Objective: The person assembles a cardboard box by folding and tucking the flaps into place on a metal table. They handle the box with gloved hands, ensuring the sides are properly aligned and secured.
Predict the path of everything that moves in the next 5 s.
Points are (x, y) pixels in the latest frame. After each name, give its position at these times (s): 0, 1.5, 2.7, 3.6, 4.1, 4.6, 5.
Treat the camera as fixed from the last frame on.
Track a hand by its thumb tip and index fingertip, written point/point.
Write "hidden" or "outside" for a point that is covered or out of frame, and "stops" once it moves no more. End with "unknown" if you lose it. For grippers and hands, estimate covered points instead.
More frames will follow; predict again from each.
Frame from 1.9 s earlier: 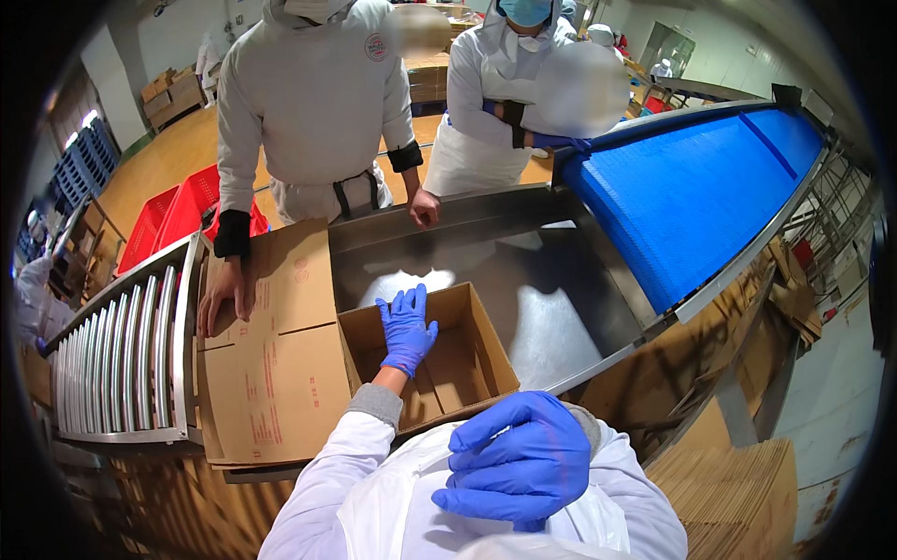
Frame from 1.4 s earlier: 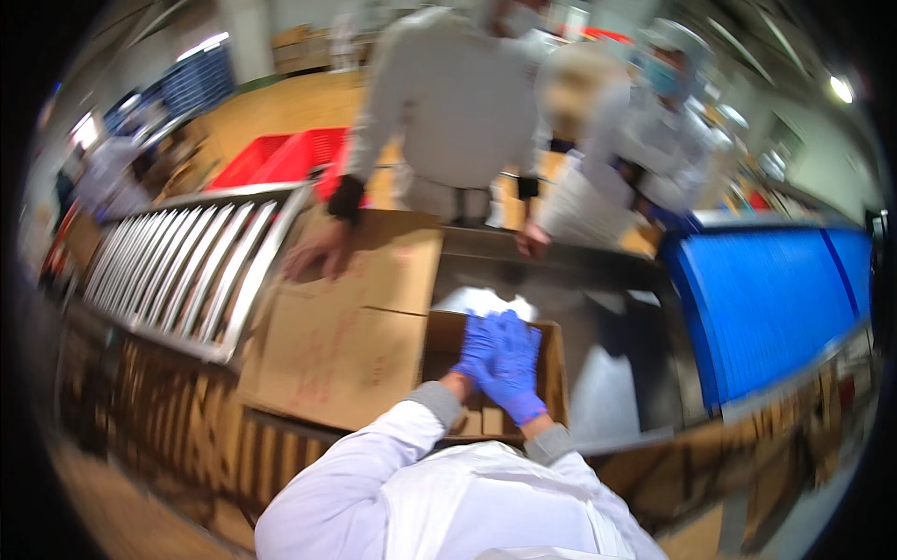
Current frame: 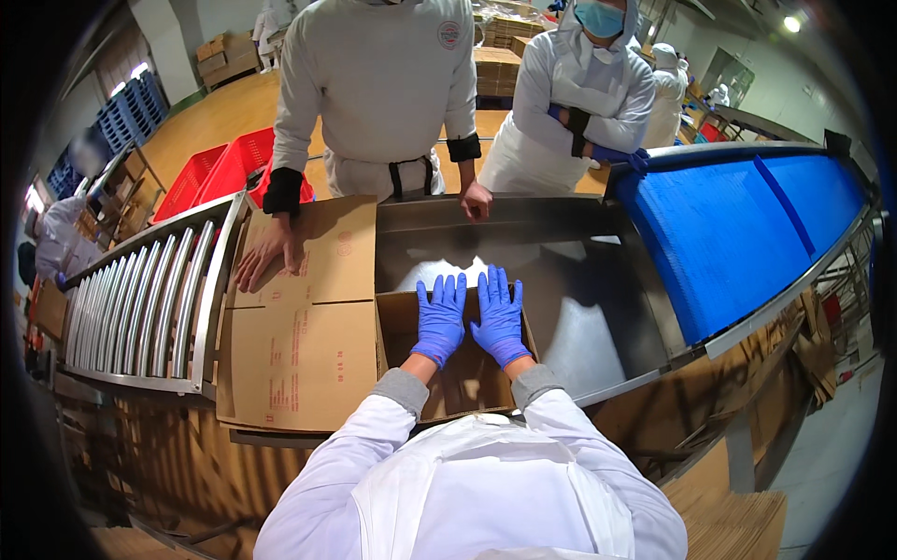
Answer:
left hand: (462, 320)/(461, 275) (475, 308)/(503, 269) (453, 313)/(446, 271) (453, 315)/(449, 284) (454, 312)/(448, 284) stops
right hand: (474, 320)/(485, 275) (488, 325)/(438, 320) (477, 313)/(489, 274) (479, 312)/(485, 282) stops

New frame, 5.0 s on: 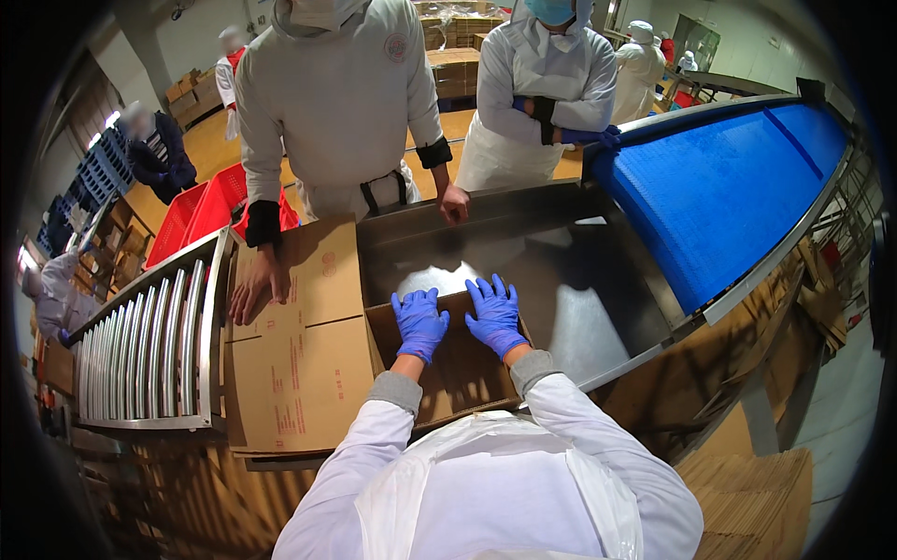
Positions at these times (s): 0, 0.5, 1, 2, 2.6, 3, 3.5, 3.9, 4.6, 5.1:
left hand: (444, 312)/(433, 292) (444, 313)/(434, 293) (445, 312)/(433, 282) (458, 304)/(451, 316) (455, 307)/(447, 318) (456, 306)/(450, 314) (457, 304)/(450, 312) (456, 303)/(450, 306) (448, 297)/(442, 299) (447, 298)/(433, 290)
right hand: (468, 316)/(470, 283) (469, 317)/(471, 282) (469, 321)/(471, 277) (462, 307)/(474, 321) (459, 310)/(472, 322) (460, 310)/(470, 320) (463, 304)/(470, 306) (462, 304)/(470, 306) (463, 302)/(469, 299) (462, 303)/(470, 276)

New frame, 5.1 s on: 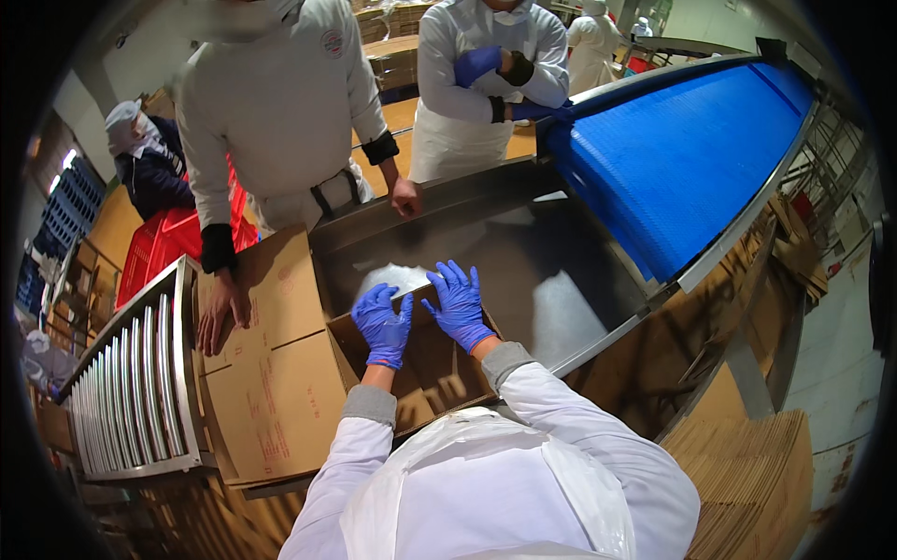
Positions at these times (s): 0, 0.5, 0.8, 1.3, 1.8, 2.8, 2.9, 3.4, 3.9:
left hand: (410, 297)/(395, 291) (405, 315)/(386, 290) (406, 319)/(386, 289) (404, 317)/(386, 288) (407, 315)/(389, 291) (408, 315)/(387, 281) (404, 319)/(384, 286) (401, 313)/(379, 278) (407, 322)/(387, 288)

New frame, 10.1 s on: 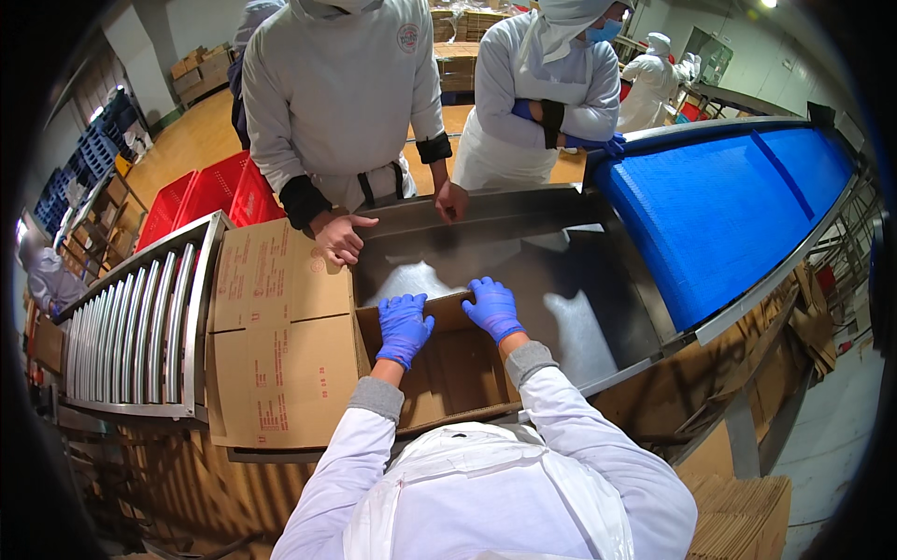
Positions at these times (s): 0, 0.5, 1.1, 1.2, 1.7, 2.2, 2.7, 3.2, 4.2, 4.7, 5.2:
left hand: (430, 319)/(423, 298) (429, 320)/(423, 300) (428, 319)/(422, 299) (428, 319)/(423, 298) (429, 320)/(423, 298) (425, 321)/(419, 300) (426, 327)/(419, 297) (413, 324)/(400, 286) (386, 322)/(363, 287) (386, 324)/(365, 292) (390, 323)/(369, 293)

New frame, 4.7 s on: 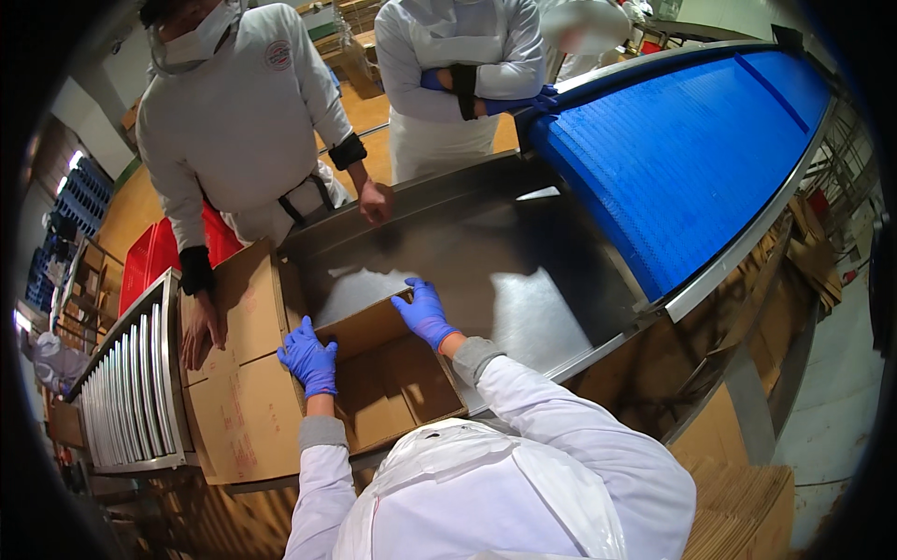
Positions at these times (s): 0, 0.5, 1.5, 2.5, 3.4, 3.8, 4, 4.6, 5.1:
left hand: (333, 345)/(305, 319) (336, 344)/(309, 319) (337, 344)/(308, 322) (339, 345)/(311, 321) (338, 344)/(312, 322) (337, 342)/(311, 321) (337, 342)/(311, 322) (335, 343)/(310, 322) (337, 302)/(318, 268)
right hand: (393, 299)/(407, 279) (400, 301)/(406, 289) (385, 320)/(382, 288) (401, 304)/(408, 274) (399, 307)/(405, 275) (388, 314)/(391, 284) (403, 308)/(400, 285) (389, 310)/(404, 274) (391, 307)/(397, 282)

